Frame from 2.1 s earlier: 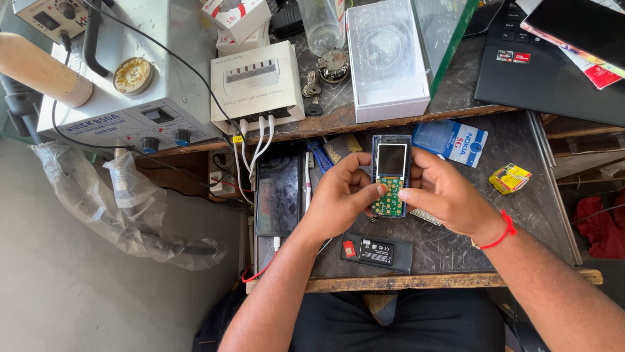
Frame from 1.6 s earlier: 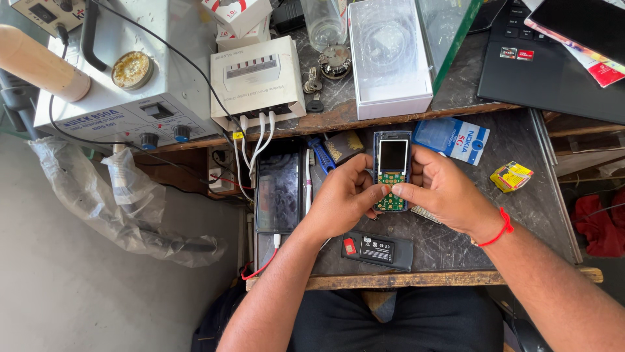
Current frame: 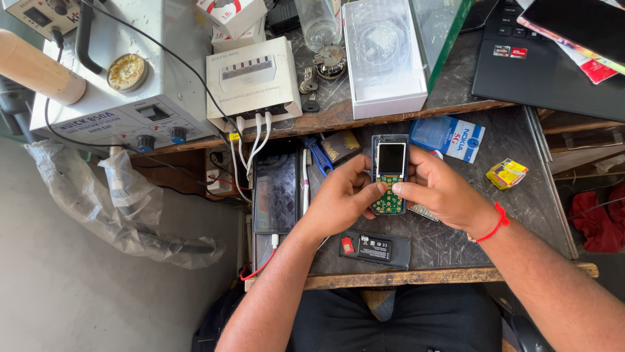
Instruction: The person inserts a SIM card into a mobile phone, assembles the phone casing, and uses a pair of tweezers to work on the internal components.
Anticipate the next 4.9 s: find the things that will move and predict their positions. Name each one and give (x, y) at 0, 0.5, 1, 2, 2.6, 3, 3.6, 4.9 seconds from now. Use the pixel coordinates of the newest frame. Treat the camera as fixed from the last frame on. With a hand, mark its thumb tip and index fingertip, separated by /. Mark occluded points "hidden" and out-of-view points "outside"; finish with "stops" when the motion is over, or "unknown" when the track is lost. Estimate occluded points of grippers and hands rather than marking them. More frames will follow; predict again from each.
right hand: (396, 187)/(383, 159) (390, 198)/(379, 162) (387, 203)/(379, 165) (384, 204)/(378, 179) (393, 185)/(375, 173) (392, 188)/(376, 175) (385, 199)/(378, 179) (383, 196)/(380, 183)

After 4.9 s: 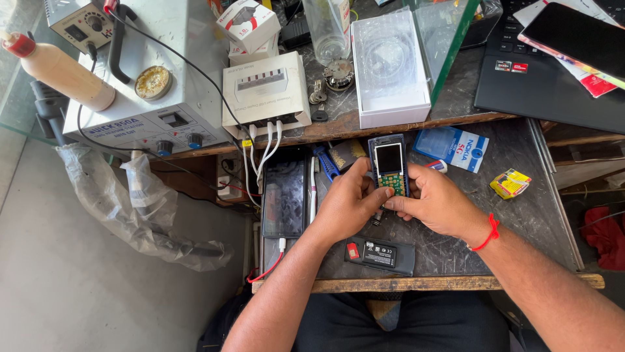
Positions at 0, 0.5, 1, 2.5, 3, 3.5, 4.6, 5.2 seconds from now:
left hand: (388, 191)/(379, 174) (386, 190)/(382, 169) (386, 188)/(383, 171) (389, 189)/(386, 173) (390, 191)/(387, 173) (390, 191)/(386, 173) (357, 165)/(343, 150) (368, 169)/(374, 163)
right hand: (387, 201)/(384, 188) (387, 203)/(383, 188) (397, 186)/(385, 188) (415, 170)/(388, 184) (414, 168)/(395, 188) (413, 169)/(392, 187) (420, 175)/(379, 166) (416, 188)/(377, 168)

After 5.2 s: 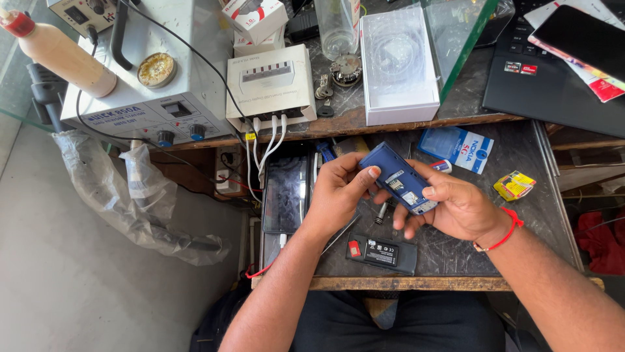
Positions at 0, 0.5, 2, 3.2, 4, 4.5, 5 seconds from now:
blue keypad phone with exposed circuit board: (399, 179) (417, 182) (424, 180) (415, 188) (421, 183) (420, 193) (408, 196)
red SIM card: (354, 248) (354, 248) (354, 248) (362, 254) (371, 257) (377, 242) (386, 214)
left hand: (377, 168)/(382, 162) (387, 185)/(379, 165) (356, 268)/(358, 264) (360, 255)/(361, 247) (380, 282)/(384, 277) (378, 274)/(384, 268) (378, 232)/(390, 219)
right hand: (428, 189)/(385, 167) (433, 167)/(400, 167) (438, 168)/(413, 160) (426, 176)/(402, 172) (436, 171)/(408, 163) (416, 208)/(403, 177) (398, 223)/(391, 186)

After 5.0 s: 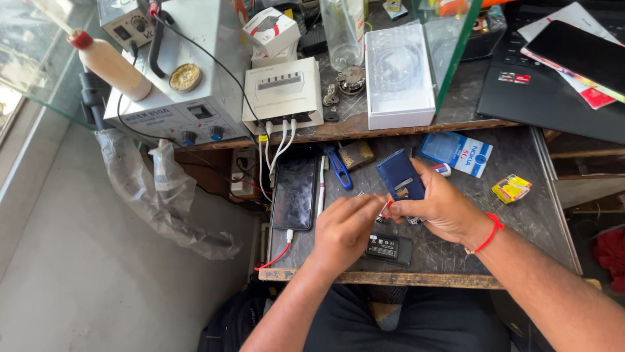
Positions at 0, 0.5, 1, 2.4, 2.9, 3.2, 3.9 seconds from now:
blue keypad phone with exposed circuit board: (403, 184) (399, 186) (397, 188) (399, 186) (391, 183) (387, 184) (384, 189)
red SIM card: (387, 206) (381, 211) (380, 212) (382, 219) (379, 204) (377, 201) (376, 199)
left hand: (372, 213)/(382, 200) (383, 220)/(382, 217) (374, 215)/(381, 215) (375, 219)/(377, 215) (373, 210)/(375, 206) (370, 211)/(372, 202) (368, 214)/(378, 203)
right hand: (392, 208)/(388, 175) (387, 208)/(384, 179) (387, 205)/(385, 180) (399, 185)/(385, 173) (398, 186)/(386, 161) (393, 191)/(385, 163) (391, 194)/(381, 168)

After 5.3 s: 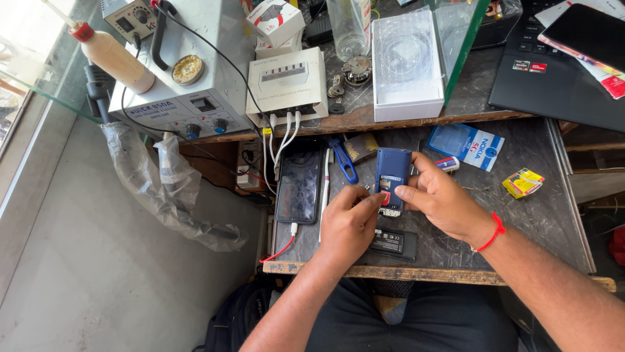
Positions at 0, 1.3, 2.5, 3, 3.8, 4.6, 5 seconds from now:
red SIM card: (385, 198) (387, 194) (387, 191) (388, 187) (391, 184) (392, 180) (393, 179)
left hand: (376, 205)/(383, 195) (384, 207)/(385, 189) (388, 210)/(384, 186) (381, 218)/(385, 184) (380, 219)/(387, 182) (375, 211)/(369, 168) (379, 208)/(368, 167)
right hand: (399, 189)/(390, 162) (390, 195)/(387, 164) (391, 200)/(389, 161) (392, 199)/(394, 155) (394, 196)/(392, 151) (392, 186)/(389, 152) (395, 184)/(391, 152)

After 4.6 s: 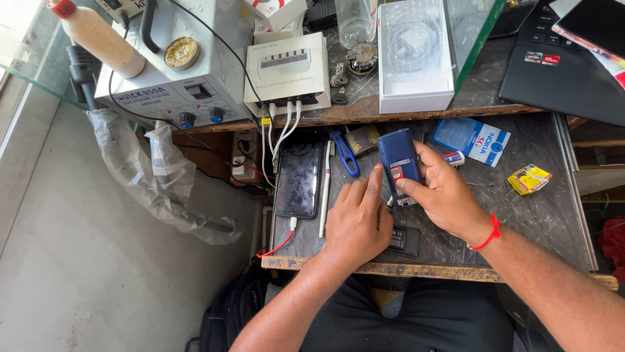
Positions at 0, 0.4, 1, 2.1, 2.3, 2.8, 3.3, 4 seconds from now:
blue keypad phone with exposed circuit board: (401, 167) (403, 166) (405, 165) (384, 177) (381, 179) (391, 170) stops
red SIM card: (397, 175) (399, 174) (400, 171) (381, 183) (378, 185) (387, 176) stops
left hand: (380, 207)/(375, 163) (384, 204)/(374, 162) (386, 206)/(380, 166) (382, 201)/(384, 192) (385, 202)/(381, 201) (379, 198)/(373, 195) (343, 183)/(341, 175) (348, 184)/(348, 170)
right hand: (397, 182)/(395, 146) (401, 179)/(396, 146) (401, 184)/(404, 138) (395, 195)/(393, 143) (395, 197)/(393, 144) (401, 186)/(403, 133) (406, 183)/(407, 132) (407, 183)/(409, 131)

